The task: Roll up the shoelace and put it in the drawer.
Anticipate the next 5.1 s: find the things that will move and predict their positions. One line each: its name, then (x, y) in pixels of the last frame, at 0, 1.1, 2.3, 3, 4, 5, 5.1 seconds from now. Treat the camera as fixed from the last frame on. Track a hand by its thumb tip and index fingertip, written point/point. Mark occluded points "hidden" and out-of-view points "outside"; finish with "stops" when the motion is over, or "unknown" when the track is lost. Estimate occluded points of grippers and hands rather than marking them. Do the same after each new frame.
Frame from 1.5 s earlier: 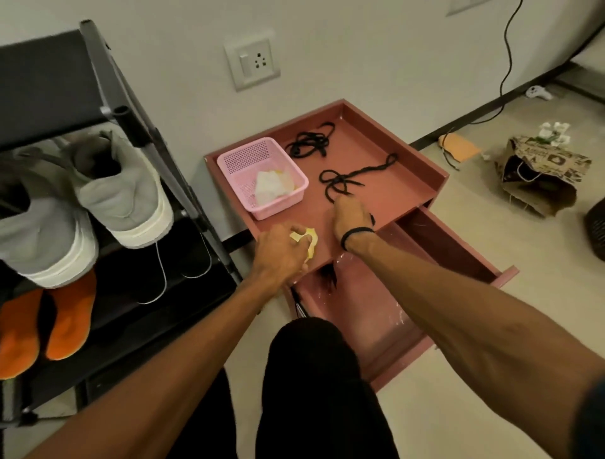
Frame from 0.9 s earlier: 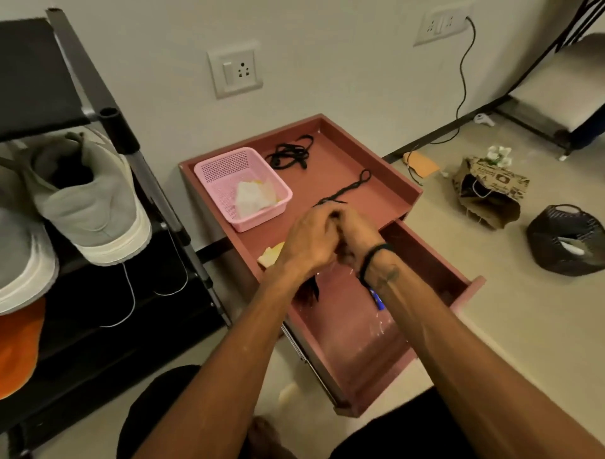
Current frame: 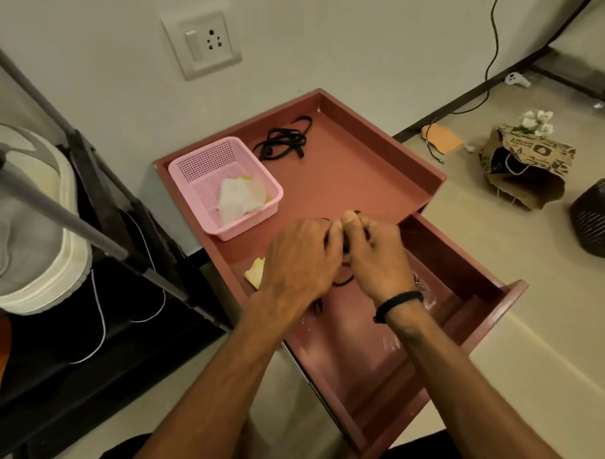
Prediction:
black shoelace: (344, 248) (334, 245) (343, 227) (313, 238) (321, 274) (331, 247) (322, 265)
left hand: (337, 219)/(332, 248) (332, 202)/(313, 245) (296, 184)/(279, 227) (275, 172)/(262, 219) (309, 189)/(291, 238) (323, 199)/(305, 243) (311, 192)/(293, 238)
right hand: (349, 211)/(337, 237) (348, 214)/(328, 226) (438, 159)/(397, 174) (364, 184)/(329, 265) (338, 201)/(287, 286) (360, 191)/(292, 240) (346, 200)/(288, 273)

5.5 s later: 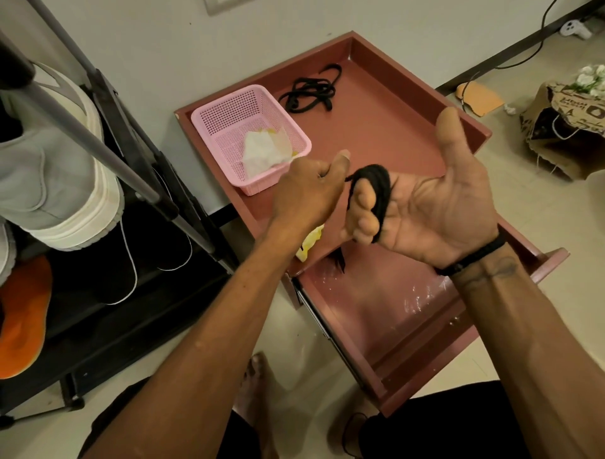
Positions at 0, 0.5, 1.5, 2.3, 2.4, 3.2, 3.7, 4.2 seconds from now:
black shoelace: (376, 192) (410, 163) (382, 233) (389, 212) (390, 215) (380, 302) (355, 325) (358, 317)
left hand: (345, 153)/(329, 197) (381, 190)/(346, 223) (377, 206)/(362, 216) (391, 196)/(388, 189) (390, 200)/(384, 189) (371, 237)/(353, 239) (352, 181)/(344, 191) (339, 162)/(335, 170)
right hand: (442, 118)/(357, 203) (514, 125)/(385, 133) (376, 161)/(354, 235) (392, 163)/(425, 198) (393, 165)/(423, 198) (361, 260)/(374, 284) (338, 281)/(355, 308) (370, 234)/(368, 264)

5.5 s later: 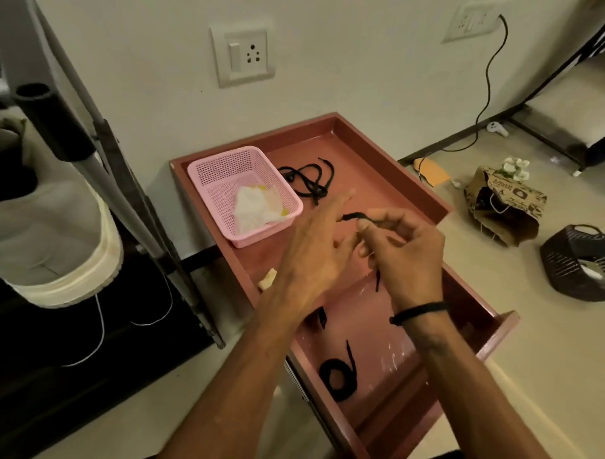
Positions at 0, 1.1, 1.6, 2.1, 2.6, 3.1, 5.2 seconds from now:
black shoelace: (312, 185) (335, 231) (333, 240) (366, 269) (394, 245) (368, 284) (407, 274)
left hand: (357, 234)/(356, 189) (375, 251)/(356, 271) (367, 257)/(358, 277) (358, 210)/(336, 242) (371, 260)/(356, 284) (355, 197)/(327, 237) unknown
right hand: (363, 223)/(369, 216) (396, 232)/(369, 256) (411, 204)/(410, 223) (365, 231)/(364, 285) (465, 206)/(373, 212) (406, 211)/(343, 309) (493, 196)/(347, 244)

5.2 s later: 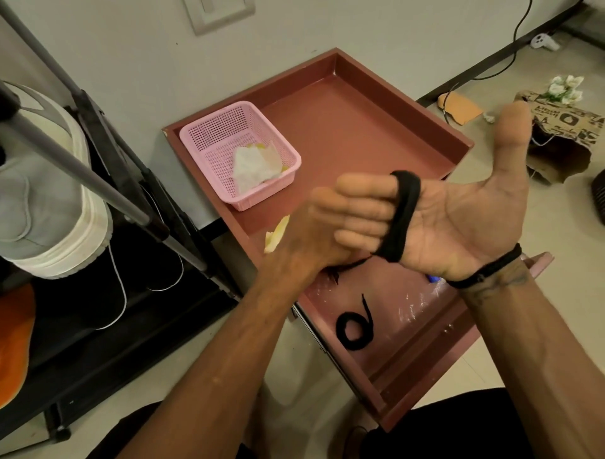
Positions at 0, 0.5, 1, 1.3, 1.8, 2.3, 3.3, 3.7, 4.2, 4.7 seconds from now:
black shoelace: (402, 216) (397, 188) (372, 257) (373, 249) (395, 187) (368, 240) (393, 189) (377, 189) (382, 201) (386, 202)
right hand: (506, 109)/(328, 189) (485, 122)/(360, 169) (380, 175)/(333, 281) (426, 138)/(319, 290) (476, 124)/(358, 157) (373, 168)/(332, 262) (431, 136)/(351, 182) (363, 164)/(367, 222) (394, 149)/(427, 200) (391, 150)/(431, 201)

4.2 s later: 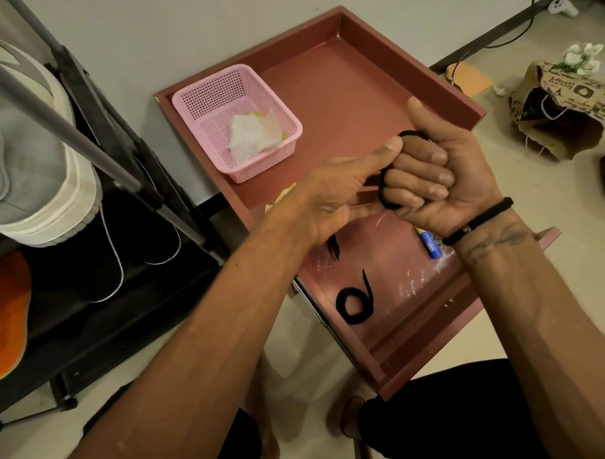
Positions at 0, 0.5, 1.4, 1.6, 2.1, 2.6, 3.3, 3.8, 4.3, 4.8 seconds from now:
black shoelace: (389, 168) (411, 172) (423, 191) (397, 201) (394, 208) (392, 215) (378, 210) (416, 235) (392, 250) (392, 290)
left hand: (396, 147)/(398, 169) (398, 156)/(399, 173) (398, 172)/(392, 179) (381, 175)/(374, 186) (373, 187)/(362, 194) (371, 192)/(362, 189) (364, 180)/(342, 198) (378, 174)/(373, 200) (377, 178)/(366, 194) (396, 235)/(387, 233)
right hand: (404, 111)/(438, 166) (401, 112)/(444, 166) (424, 114)/(417, 167) (409, 126)/(382, 175) (381, 199)/(383, 186) (376, 202)/(376, 181) (384, 192)/(385, 179) (419, 217)/(419, 207) (394, 234)/(400, 231) (401, 247)/(415, 242)

